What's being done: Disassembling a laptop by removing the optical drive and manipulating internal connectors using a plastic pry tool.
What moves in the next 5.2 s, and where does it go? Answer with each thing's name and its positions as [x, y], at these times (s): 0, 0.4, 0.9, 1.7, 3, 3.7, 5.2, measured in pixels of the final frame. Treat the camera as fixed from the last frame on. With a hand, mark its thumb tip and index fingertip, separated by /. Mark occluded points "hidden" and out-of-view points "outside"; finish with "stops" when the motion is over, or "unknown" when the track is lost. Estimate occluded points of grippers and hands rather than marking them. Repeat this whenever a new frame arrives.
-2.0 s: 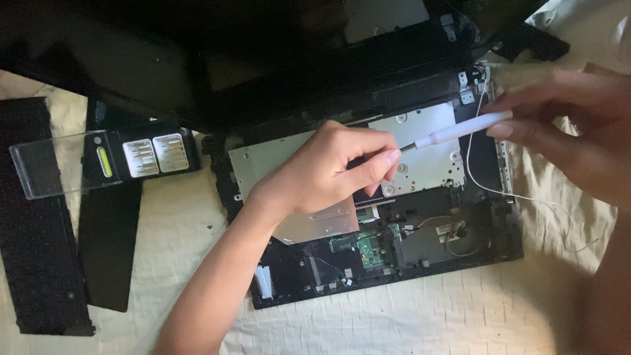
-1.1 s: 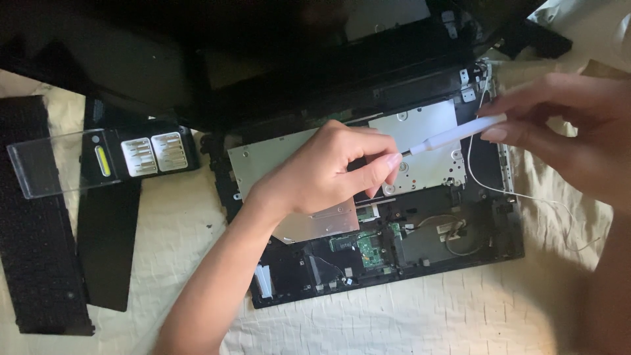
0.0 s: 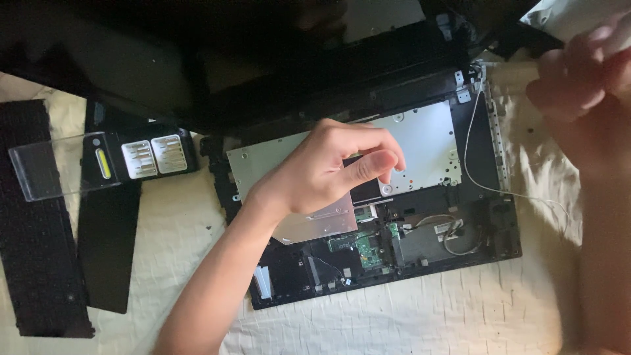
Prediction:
white precision screwdriver: [617, 37] [619, 74] [453, 135] [454, 134] [426, 149] [432, 136] [427, 141]
left hand: [396, 163]/[399, 174] [407, 173]/[395, 177] [404, 161]/[395, 174] [401, 165]/[386, 184] [395, 155]/[393, 168] [392, 151]/[379, 183] [380, 146]/[366, 181]
right hand: [619, 61]/[601, 41] outside/[596, 84] [501, 119]/[496, 124] [498, 114]/[506, 122] [462, 128]/[464, 129] [461, 130]/[464, 125] [457, 106]/[454, 153]

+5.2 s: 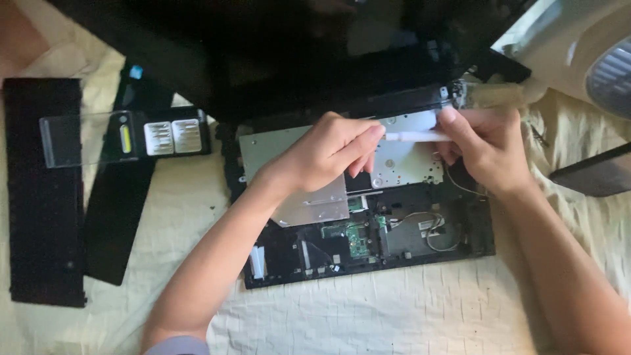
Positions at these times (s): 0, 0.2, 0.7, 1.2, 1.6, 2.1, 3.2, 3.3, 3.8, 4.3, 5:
white precision screwdriver: [418, 136] [409, 129] [409, 136] [417, 140] [424, 154] [425, 141] [421, 137] [423, 137] [418, 136] [419, 140] [435, 114]
left hand: [379, 132]/[365, 165] [380, 129]/[366, 162] [379, 137]/[372, 162] [389, 135]/[376, 162] [404, 144]/[374, 178] [385, 140]/[370, 173] [390, 136]/[378, 157] [393, 139]/[383, 154] [384, 130]/[373, 153] [390, 138]/[379, 152] [368, 122]/[357, 148]
right hand: [444, 111]/[441, 153] [431, 126]/[431, 131] [422, 147]/[418, 131] [421, 148]/[423, 139] [428, 159]/[425, 151] [430, 153]/[438, 136] [427, 149]/[432, 129] [426, 148]/[430, 128] [424, 146]/[429, 128] [426, 150]/[428, 129] [446, 127]/[448, 109]

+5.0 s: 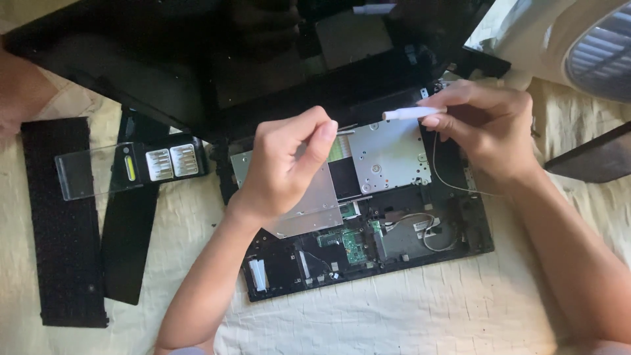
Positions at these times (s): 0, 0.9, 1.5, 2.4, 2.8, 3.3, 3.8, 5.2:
white precision screwdriver: [414, 112] [416, 113] [438, 97] [438, 99] [440, 101] [444, 108] [460, 106] [476, 119]
small metal screwdriver bit: hidden [350, 126] hidden hidden hidden hidden [315, 129] [452, 100]
left hand: [331, 128]/[327, 153] [337, 131]/[341, 128] [348, 135]/[348, 136] [353, 139]/[351, 136] [353, 136]/[350, 136] [338, 125]/[340, 124] [308, 135]/[310, 128] [324, 216]/[314, 138]
right hand: [426, 125]/[425, 106] [420, 124]/[417, 111] [455, 89]/[448, 86] [446, 91]/[441, 92] [450, 92]/[445, 93] [459, 93]/[453, 95] [473, 85]/[457, 87] [454, 111]/[448, 104]

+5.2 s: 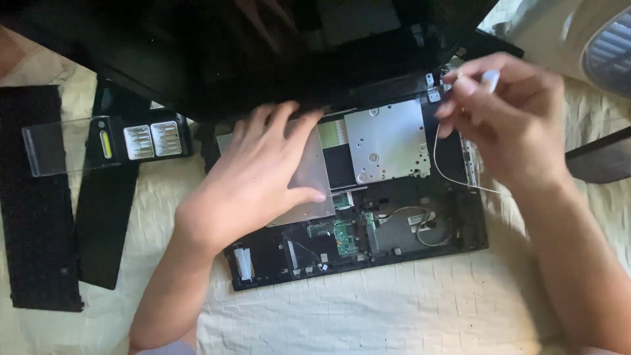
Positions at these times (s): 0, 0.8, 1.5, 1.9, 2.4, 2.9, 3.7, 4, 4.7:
white precision screwdriver: [484, 95] [497, 70] [493, 71] [490, 73] [486, 74] [476, 78] hidden hidden hidden
silver optical drive: [275, 175] [277, 170] [275, 170] [274, 167] [274, 170] [273, 170] [275, 169] [278, 169] [325, 179]
small metal screwdriver bit: [459, 74] [477, 45] [470, 46] [466, 48] [463, 51] [450, 58] hidden hidden hidden
left hand: [319, 195]/[311, 111] [309, 185]/[329, 102] [301, 181]/[320, 116] [307, 177]/[316, 112] [303, 185]/[316, 115] [267, 206]/[247, 123] [248, 121]/[223, 140] [253, 118]/[226, 146] [188, 135]/[194, 127]
right hand: [461, 85]/[455, 78] [480, 59]/[476, 51] [473, 57]/[469, 52] [468, 60]/[463, 56] [464, 61]/[462, 58] [457, 70]/[453, 66] [431, 123]/[422, 118] [426, 122]/[422, 121] [429, 114]/[428, 106]

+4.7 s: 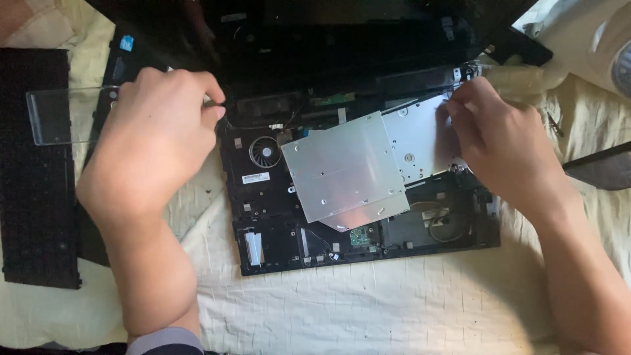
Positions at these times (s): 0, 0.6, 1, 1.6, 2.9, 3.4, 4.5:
silver optical drive: [346, 171] [344, 173] [345, 172] [343, 169] [379, 185] [375, 182] [382, 191]
left hand: [208, 112]/[212, 103] [276, 131]/[278, 132] [277, 133]/[269, 139] [270, 131]/[265, 134] [312, 157]/[306, 156] [299, 159]/[293, 163] [306, 123]/[304, 121]
right hand: [459, 112]/[459, 103] [457, 111]/[457, 104] [457, 113]/[458, 107] [460, 112]/[462, 105] [432, 130]/[435, 127] [445, 129]/[446, 128] [426, 126]/[428, 122]

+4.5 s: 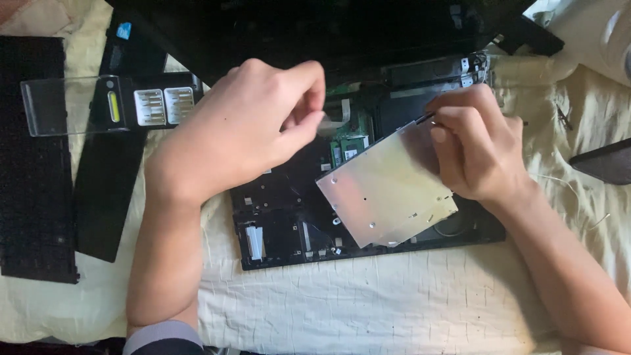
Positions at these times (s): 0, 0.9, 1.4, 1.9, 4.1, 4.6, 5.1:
left hand: [313, 114]/[310, 112] [340, 92]/[352, 57] outside unknown
right hand: [436, 118]/[438, 114] [423, 112]/[425, 107] [425, 112]/[425, 109] [425, 111]/[427, 110] [421, 112]/[424, 113] stops

